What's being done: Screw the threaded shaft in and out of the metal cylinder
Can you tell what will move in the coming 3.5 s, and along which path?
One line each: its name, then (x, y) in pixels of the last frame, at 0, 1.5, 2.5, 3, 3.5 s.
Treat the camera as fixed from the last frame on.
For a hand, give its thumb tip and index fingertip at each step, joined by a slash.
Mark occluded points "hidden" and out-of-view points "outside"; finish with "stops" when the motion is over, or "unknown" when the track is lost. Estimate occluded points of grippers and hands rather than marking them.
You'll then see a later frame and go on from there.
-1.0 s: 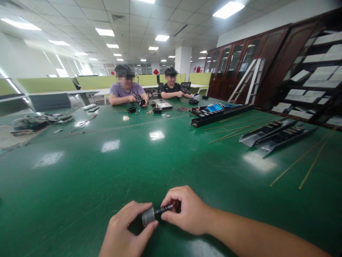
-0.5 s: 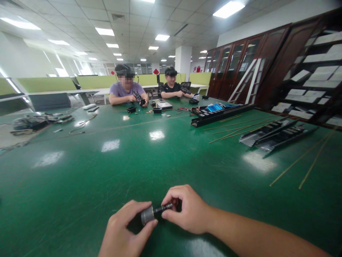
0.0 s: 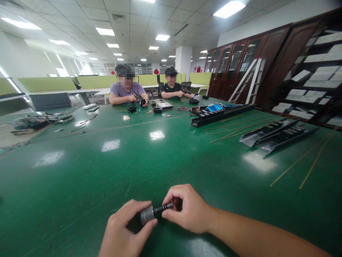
right hand: (164, 216)/(166, 211) (166, 212)/(167, 209) (167, 211)/(168, 207) stops

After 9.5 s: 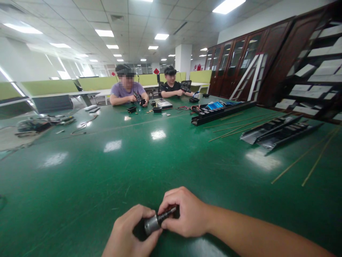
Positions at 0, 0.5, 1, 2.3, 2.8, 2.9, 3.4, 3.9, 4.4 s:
metal cylinder with black threaded shaft: (158, 221) (158, 222) (158, 222) (157, 220) (156, 219) (156, 219) (155, 216) stops
left hand: (157, 226)/(154, 222) (156, 229)/(155, 224) (155, 227)/(154, 220) (154, 227)/(153, 219) (153, 226)/(151, 215) (153, 225)/(151, 215) (153, 223)/(151, 213) (151, 222)/(150, 212) (151, 221)/(149, 211)
right hand: (164, 227)/(161, 221) (163, 230)/(162, 223) (162, 230)/(163, 222) (162, 229)/(164, 220) (161, 225)/(163, 218) (161, 225)/(163, 217) (161, 222)/(162, 214) (161, 221)/(162, 212) (162, 218)/(163, 211)

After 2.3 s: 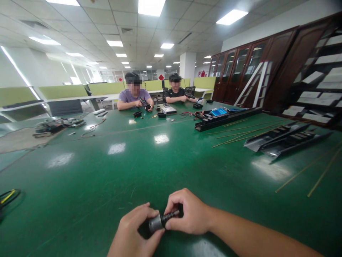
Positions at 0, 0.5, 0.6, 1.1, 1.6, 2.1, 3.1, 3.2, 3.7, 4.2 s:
metal cylinder with black threaded shaft: (162, 220) (160, 219) (161, 219) (159, 216) (158, 216) (157, 215) (156, 214) stops
left hand: (159, 227)/(158, 219) (158, 225)/(156, 215) (158, 225)/(156, 215) (157, 223)/(156, 212) (156, 222)/(155, 212) (156, 220)/(154, 211) (154, 220)/(153, 209) stops
right hand: (166, 229)/(168, 220) (165, 225)/(167, 219) (165, 225)/(167, 217) (165, 222)/(167, 215) (165, 221)/(167, 213) (166, 219)/(167, 212) stops

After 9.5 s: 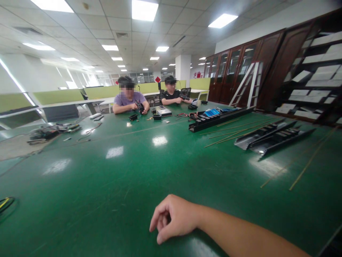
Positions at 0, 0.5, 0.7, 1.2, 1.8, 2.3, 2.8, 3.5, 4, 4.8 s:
metal cylinder with black threaded shaft: hidden hidden hidden (144, 204) (153, 211) stops
right hand: (159, 256)/(150, 233) (159, 256)/(149, 232) (159, 256)/(150, 233) (156, 227)/(152, 203) (157, 217)/(154, 212) (158, 217)/(155, 213) stops

